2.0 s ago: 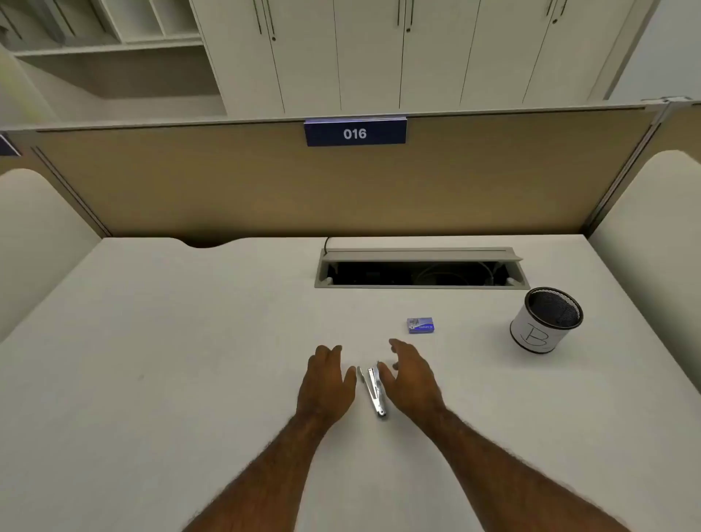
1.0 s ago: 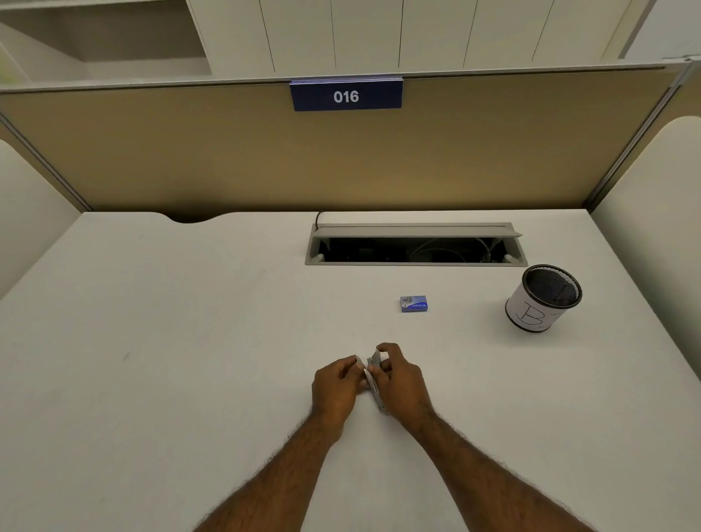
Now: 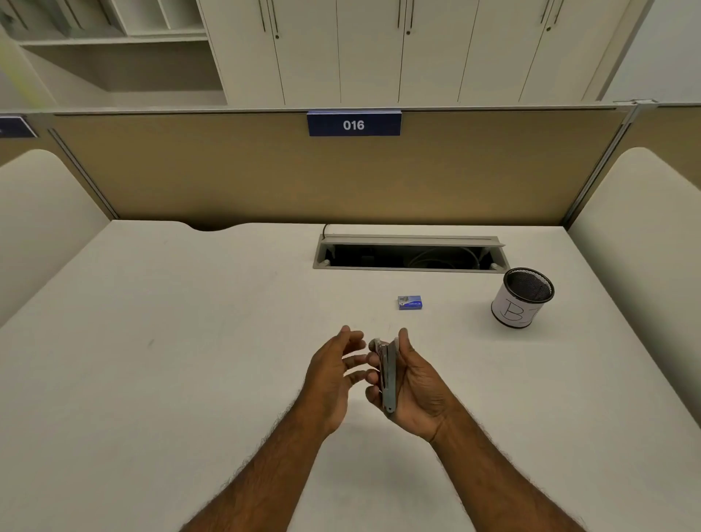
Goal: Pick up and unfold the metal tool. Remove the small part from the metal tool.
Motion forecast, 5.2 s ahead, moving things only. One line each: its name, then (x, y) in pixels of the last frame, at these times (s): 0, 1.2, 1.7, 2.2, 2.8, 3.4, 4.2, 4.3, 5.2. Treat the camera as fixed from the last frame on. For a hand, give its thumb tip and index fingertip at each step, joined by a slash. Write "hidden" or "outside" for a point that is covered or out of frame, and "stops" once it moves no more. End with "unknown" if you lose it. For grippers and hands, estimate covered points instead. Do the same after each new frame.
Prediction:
silver metal stapler: (388, 376) (385, 368) (372, 355) (372, 356) (362, 353) (354, 386) (362, 402) (363, 401) (354, 405)
left hand: (347, 329)/(366, 338) (378, 336)/(391, 331) (362, 334)/(389, 336) (361, 335)/(386, 345) (345, 325)/(372, 329) (340, 317)/(367, 325) (352, 329)/(379, 342) (348, 328)/(377, 339) (344, 330)/(373, 343)
right hand: (398, 330)/(366, 345) (397, 322)/(365, 340) (359, 325)/(375, 345) (361, 323)/(370, 353) (369, 337)/(370, 347) (364, 364)/(358, 363) (358, 360)/(356, 357) (354, 368)/(354, 360) (354, 368)/(346, 361)

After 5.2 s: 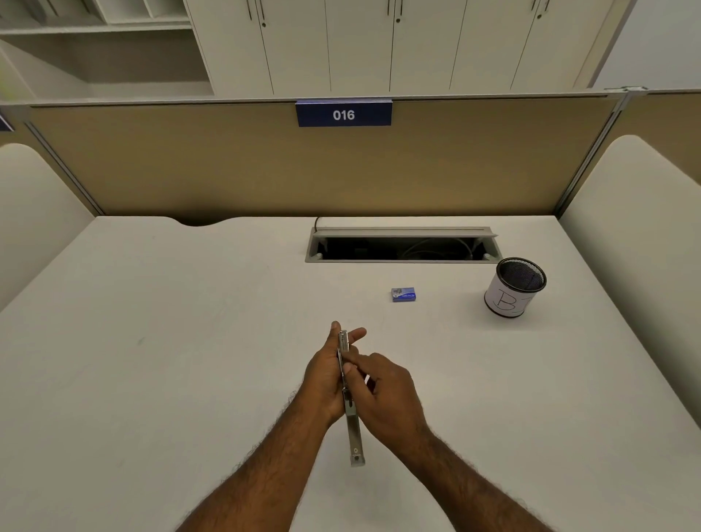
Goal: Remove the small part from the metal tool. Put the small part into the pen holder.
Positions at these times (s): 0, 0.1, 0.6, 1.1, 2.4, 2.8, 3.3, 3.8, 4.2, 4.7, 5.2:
silver metal stapler: (349, 399) (351, 397) (351, 407) (350, 424) (347, 432) (349, 430) (349, 433) (371, 429) stops
short piece of staples: hidden hidden hidden hidden (444, 396) (444, 396) (421, 375) (428, 368) (434, 356) (447, 337) (523, 271)
left hand: (338, 324)/(368, 337) (342, 324)/(371, 335) (350, 336)/(374, 352) (352, 353)/(368, 371) (350, 357)/(342, 395) (346, 357)/(364, 375) (345, 359)/(362, 375) (357, 364)/(362, 374) (348, 358)/(352, 358) (330, 350)/(334, 347) (332, 346)/(333, 334)
right hand: (349, 362)/(340, 355) (354, 360)/(347, 356) (355, 375)/(356, 371) (350, 382)/(351, 374) (374, 410)/(367, 411) (438, 400)/(453, 396) (422, 380)/(420, 378) (424, 369)/(425, 368) (431, 363)/(437, 356) (447, 344)/(451, 338) (530, 275)/(526, 270)

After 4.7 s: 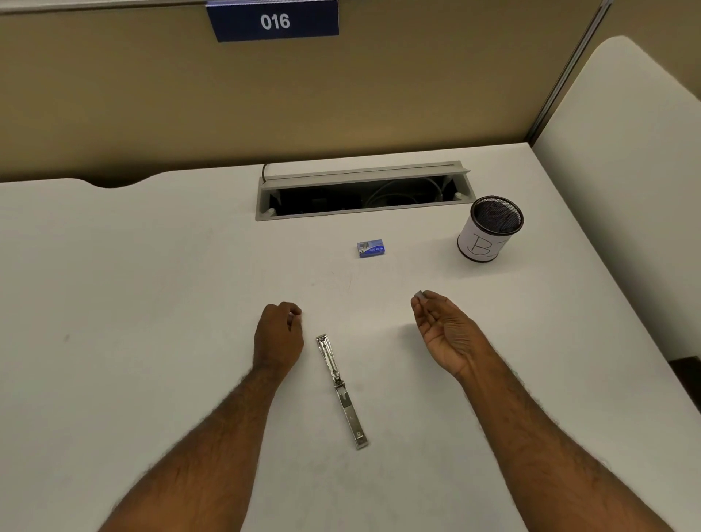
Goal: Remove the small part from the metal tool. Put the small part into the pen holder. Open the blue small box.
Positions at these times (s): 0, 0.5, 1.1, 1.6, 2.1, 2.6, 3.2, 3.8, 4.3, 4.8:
small blue staple box: (370, 248) (370, 248) (370, 248) (369, 248) (371, 277) (377, 341) (372, 359) (385, 355) (388, 368) (395, 371)
short piece of staples: (421, 295) (502, 212) hidden hidden hidden hidden hidden hidden hidden hidden
left hand: (294, 320)/(299, 316) (297, 315)/(297, 301) (296, 316)/(300, 302) (301, 310)/(303, 290) (297, 313)/(302, 289) (328, 338)/(323, 314) (373, 370)/(366, 344) (387, 366)/(375, 337) (379, 375)/(380, 346) (392, 378)/(389, 357)
right hand: (421, 302)/(425, 296) (509, 217)/(505, 211) (440, 222)/(433, 214) (379, 269)/(374, 239) (381, 287)/(376, 275) (388, 355)/(383, 332) (383, 365)/(379, 342) (399, 359)/(394, 337) (418, 368)/(411, 358) (425, 364)/(423, 363)

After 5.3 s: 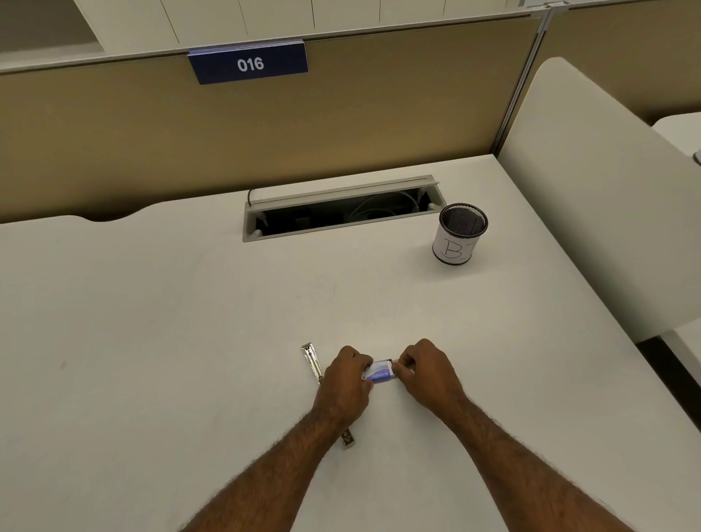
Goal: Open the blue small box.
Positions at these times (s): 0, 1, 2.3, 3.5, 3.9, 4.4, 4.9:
small blue staple box: (379, 372) (370, 372) (367, 374) (371, 372) (370, 371) (373, 368) (380, 353)
left hand: (373, 378)/(371, 358) (359, 376)/(358, 362) (358, 382)/(359, 365) (359, 378)/(359, 361) (362, 374)/(360, 358) (364, 371)/(368, 361) (380, 366)/(376, 319)
right hand: (396, 362)/(404, 366) (395, 360)/(402, 367) (380, 371)/(390, 370) (393, 367)/(396, 374) (387, 364)/(390, 376) (383, 370)/(380, 377) (367, 351)/(379, 353)

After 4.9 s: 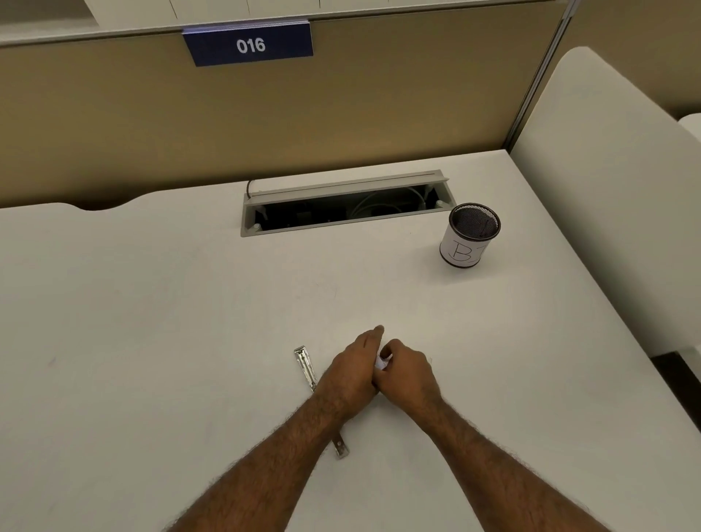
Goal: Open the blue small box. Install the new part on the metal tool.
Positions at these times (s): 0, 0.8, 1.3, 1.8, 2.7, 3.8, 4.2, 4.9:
silver metal stapler: (319, 396) (319, 396) (319, 396) (327, 403) (307, 423) (324, 432) (325, 431) (328, 423)
small blue staple box: (382, 360) (362, 257) stops
left hand: (382, 374)/(379, 324) (272, 330)/(248, 308) (270, 331)/(246, 309) (290, 362)/(283, 355) (297, 379)/(322, 381) (317, 385)/(337, 393) (322, 381)/(340, 389) (322, 376)/(344, 379)
right hand: (369, 357)/(381, 359) (369, 262)/(370, 247) (340, 284)/(346, 278) (324, 385)/(324, 385) (432, 369)/(435, 351) (320, 401)/(320, 385) (329, 409)/(325, 403) (316, 409)/(327, 375)

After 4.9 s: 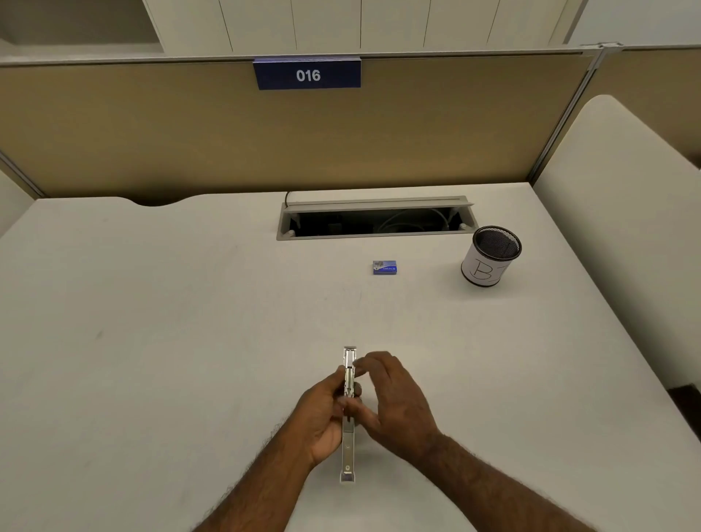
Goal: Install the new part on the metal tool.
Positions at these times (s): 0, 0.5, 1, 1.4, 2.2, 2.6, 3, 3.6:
silver metal stapler: (348, 414) (345, 407) (355, 376) (377, 365) (377, 360) (373, 362) (351, 355) (347, 336)
left hand: (346, 368)/(366, 373) (343, 362)/(364, 365) (352, 367)/(367, 370) (367, 361)/(386, 365) (387, 366)/(385, 355) (383, 366)/(380, 357) (361, 354)/(358, 373) (352, 339)/(347, 354)
right hand: (341, 394)/(353, 366) (359, 408)/(350, 376) (364, 356)/(364, 330) (396, 327)/(363, 343) (390, 325)/(362, 344) (384, 326)/(359, 343) (362, 347)/(352, 349) (359, 338)/(351, 336)

